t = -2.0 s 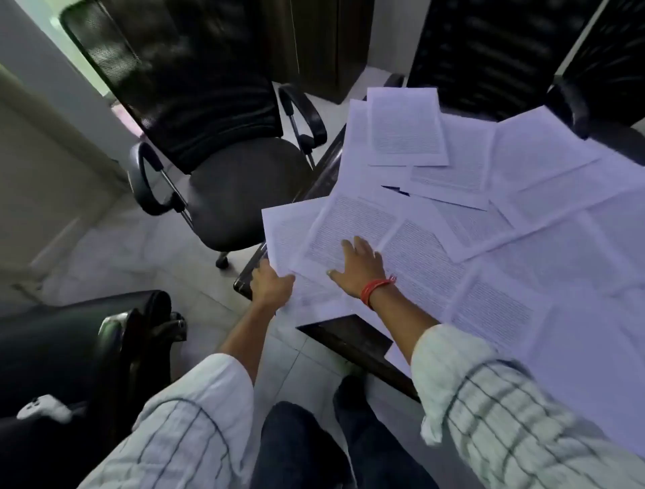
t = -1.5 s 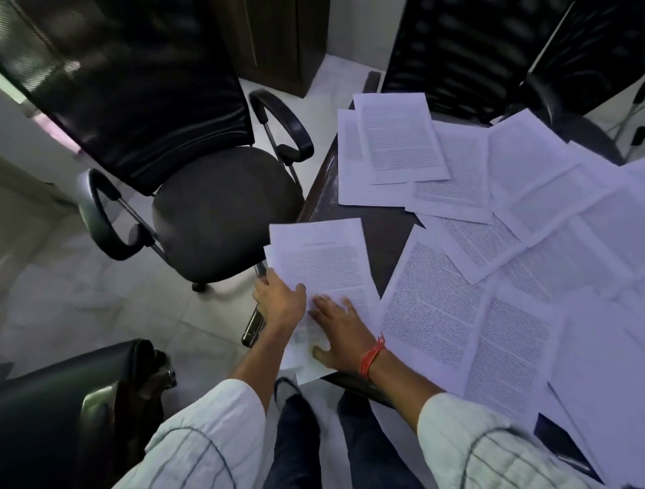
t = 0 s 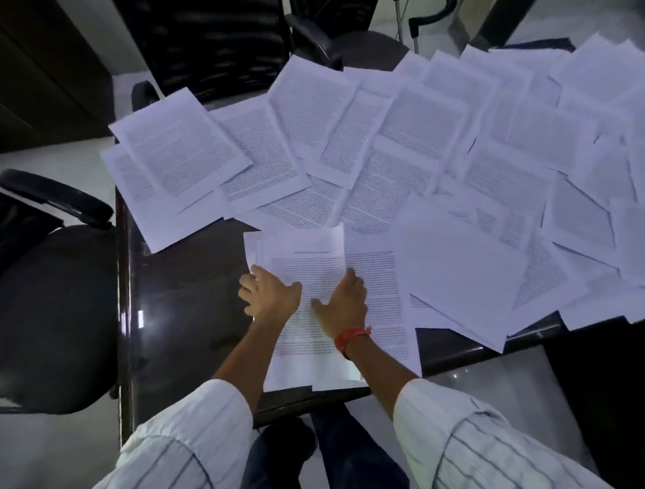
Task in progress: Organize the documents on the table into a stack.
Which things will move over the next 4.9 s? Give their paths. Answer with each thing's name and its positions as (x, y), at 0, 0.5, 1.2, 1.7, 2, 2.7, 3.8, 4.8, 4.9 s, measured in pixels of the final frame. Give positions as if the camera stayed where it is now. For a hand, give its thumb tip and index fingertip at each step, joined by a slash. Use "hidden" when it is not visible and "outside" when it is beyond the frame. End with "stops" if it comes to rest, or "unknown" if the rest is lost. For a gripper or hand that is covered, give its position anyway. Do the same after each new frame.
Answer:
stack of printed papers: (305, 308) (345, 332) (296, 362) (212, 312) (218, 289) (177, 156) (163, 182) (105, 214) (102, 209)
printed sheet: (257, 153) (257, 153) (257, 153) (257, 153) (257, 153) (257, 153) (257, 153) (222, 183) (223, 186)
left hand: (298, 284)/(255, 268) (318, 311)/(310, 304) (266, 349)/(266, 355) (174, 348)/(171, 325) (191, 319)/(185, 312) (146, 178)/(148, 173) (145, 188)/(136, 183) (79, 231)/(62, 223) (83, 227)/(65, 221)
right hand: (311, 300)/(351, 271) (369, 308)/(387, 298) (315, 341)/(327, 334) (258, 327)/(268, 288) (258, 304)/(259, 279) (204, 140)/(213, 126) (180, 190)/(197, 159) (202, 178)/(231, 158) (198, 186)/(223, 164)

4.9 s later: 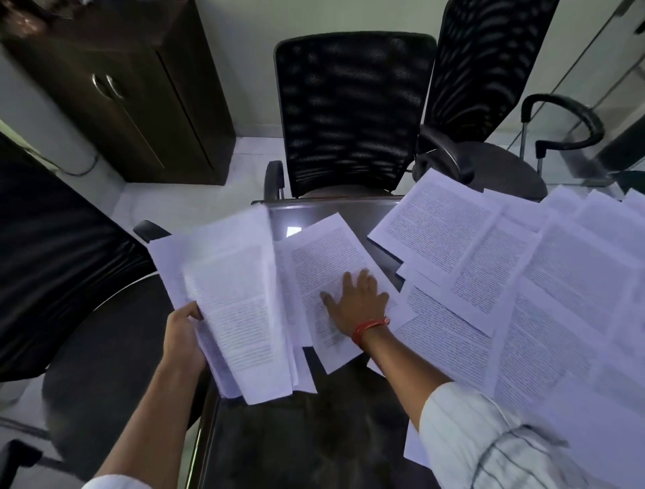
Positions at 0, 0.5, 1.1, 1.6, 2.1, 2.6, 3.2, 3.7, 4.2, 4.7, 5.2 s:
stack of printed papers: (234, 308) (290, 307) (348, 247) (333, 289) (330, 289) (324, 353) (319, 422) outside (311, 485) (296, 473) (286, 478)
printed sheet: (338, 287) (325, 268) hidden hidden hidden hidden hidden hidden hidden hidden hidden
left hand: (210, 321)/(200, 318) (260, 304)/(266, 303) (320, 257)/(340, 226) (303, 309)/(299, 302) (312, 306)/(306, 295) (294, 390)/(276, 368) (279, 446)/(278, 439) (257, 461)/(245, 445) (361, 390)/(333, 334) (255, 421)/(239, 372) (271, 416)/(214, 408)
right hand: (322, 291)/(349, 269) (370, 238)/(342, 275) (374, 250)/(350, 244) (359, 281)/(374, 256) (350, 294)/(365, 274) (357, 376)/(364, 348) (359, 450)/(369, 429) (339, 474)/(363, 445) (458, 380)/(516, 376) (360, 451)/(385, 407) (315, 473)/(349, 430)

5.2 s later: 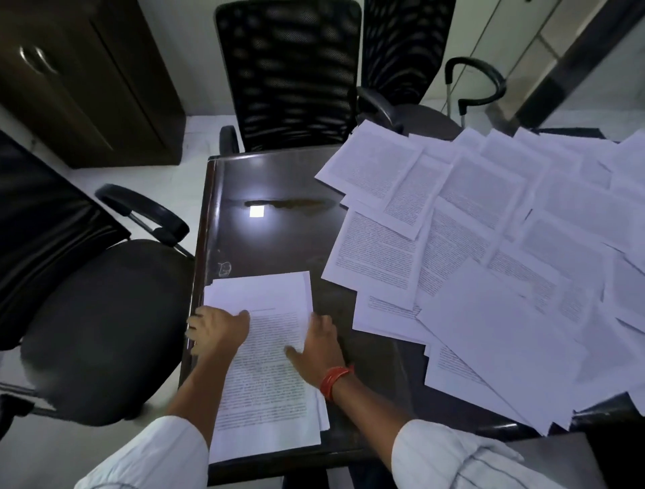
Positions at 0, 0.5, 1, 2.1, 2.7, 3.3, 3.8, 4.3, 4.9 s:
stack of printed papers: (264, 365) (263, 330) stops
bundle of printed papers: (375, 257) (370, 251) (376, 266) (353, 284) (352, 261) (378, 277) (407, 241) (427, 216) (430, 219)
pair of printed sheets: (381, 173) (381, 173) (381, 173) (346, 213) (356, 255) hidden hidden hidden hidden
left hand: (245, 313)/(196, 315) (348, 261)/(325, 252) (367, 255)/(354, 259) (327, 245)/(333, 249) (343, 263)/(340, 256) (363, 260)/(362, 267) (404, 241)/(389, 237) (433, 232)/(407, 217) (429, 234)/(418, 216)
right hand: (284, 343)/(309, 316) (383, 264)/(423, 263) (402, 277)/(388, 270) (372, 269)/(361, 259) (403, 247)/(419, 255) (406, 275)/(408, 262) (460, 234)/(435, 250) (471, 201)/(454, 204) (475, 210)/(434, 231)

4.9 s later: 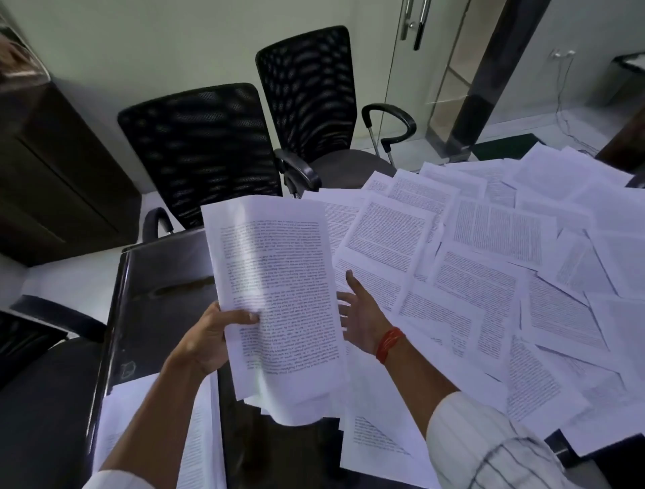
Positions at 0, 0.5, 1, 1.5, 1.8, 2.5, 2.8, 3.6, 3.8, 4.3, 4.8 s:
bundle of printed papers: (277, 302) (275, 313) (250, 291) (202, 325) (202, 331) (203, 346) (237, 366) (248, 377) (247, 367) (273, 372) (318, 350)
printed sheet: (373, 282) (373, 282) (373, 282) (344, 307) (344, 306) (206, 336) (303, 436) (318, 449) (281, 421) (270, 369) hidden
left hand: (263, 326)/(269, 300) (253, 340)/(253, 315) (256, 329)/(246, 300) (194, 350)/(190, 339) (189, 355)/(188, 345) (198, 374)/(200, 372) (214, 387)/(225, 387) (225, 378)/(229, 377) (230, 375)/(234, 377) (252, 375)/(252, 367) (294, 353)/(282, 338)
right hand: (346, 273)/(325, 294) (321, 289)/(317, 288) (294, 298)/(305, 268) (298, 324)/(336, 292) (290, 336)/(324, 304) (248, 347)/(239, 350) (290, 358)/(280, 367) (286, 399)/(308, 384) (288, 357)/(313, 363) (298, 327)/(318, 323) (329, 343)/(355, 320)

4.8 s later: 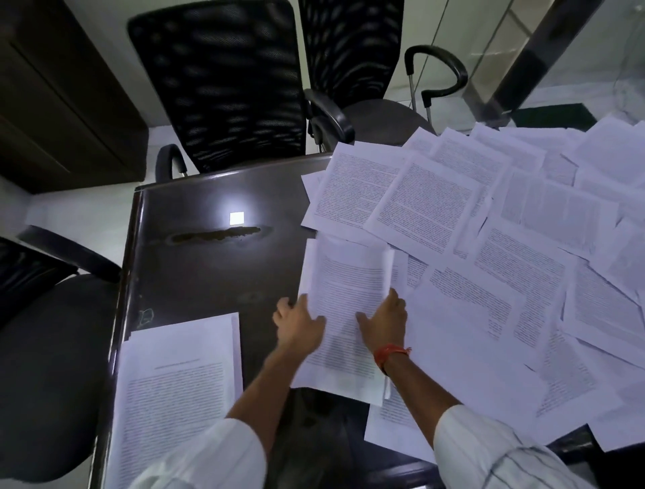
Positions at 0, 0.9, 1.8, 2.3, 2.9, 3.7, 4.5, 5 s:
bundle of printed papers: (345, 318) (286, 264) (352, 239) hidden hidden (317, 230) (268, 327) (205, 392)
printed sheet: (423, 208) (423, 208) (423, 208) (426, 210) (359, 198) hidden hidden hidden
left hand: (321, 319)/(307, 302) (243, 283)/(245, 262) (328, 236)/(325, 222) (405, 204)/(396, 188) (345, 197)/(330, 184) (288, 263)/(287, 240) (228, 368)/(222, 352) (132, 423)/(150, 428)
right hand: (357, 312)/(386, 291) (315, 273)/(332, 245) (381, 247)/(391, 239) (420, 232)/(458, 227) (373, 217)/(402, 202) (350, 261)/(358, 252) (300, 366)/(298, 349) (249, 395)/(255, 384)

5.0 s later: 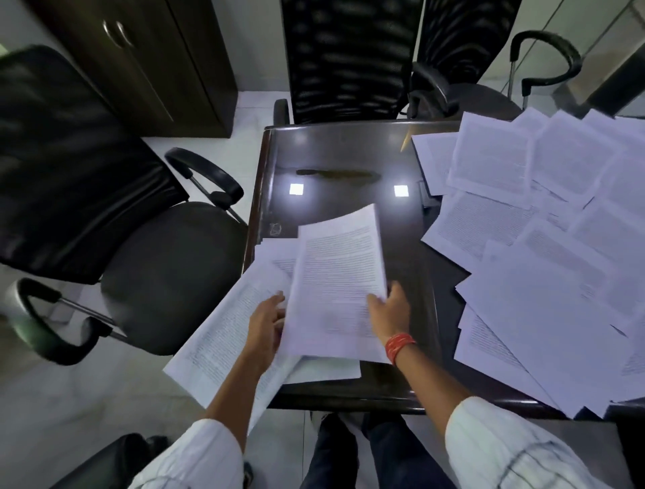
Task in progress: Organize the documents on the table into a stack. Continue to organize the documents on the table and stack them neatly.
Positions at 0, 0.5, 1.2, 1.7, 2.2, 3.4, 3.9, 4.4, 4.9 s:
stack of printed papers: (252, 333) (276, 327) (275, 314) (296, 318) (296, 318) (306, 314) stops
bundle of printed papers: (338, 287) (354, 284) (334, 290) (318, 310) (320, 300) (307, 309) hidden hidden hidden
sheet with blank back: (542, 328) (542, 328) (542, 328) (542, 328) (542, 328) (542, 328) (542, 328) (508, 319) (511, 305)
left hand: (283, 297)/(291, 305) (292, 328)/(238, 269) (271, 269)/(266, 272) (259, 296)/(257, 281) (260, 294)/(262, 286) (283, 308)/(259, 292) (344, 288)/(316, 262) (506, 328)/(476, 303) (538, 305)/(493, 294)
right hand: (372, 297)/(376, 291) (390, 295)/(394, 288) (373, 303)/(374, 293) (352, 317)/(355, 306) (350, 298)/(353, 285) (333, 324)/(356, 290) (401, 313)/(430, 289) (557, 327)/(606, 304) (578, 317)/(587, 297)

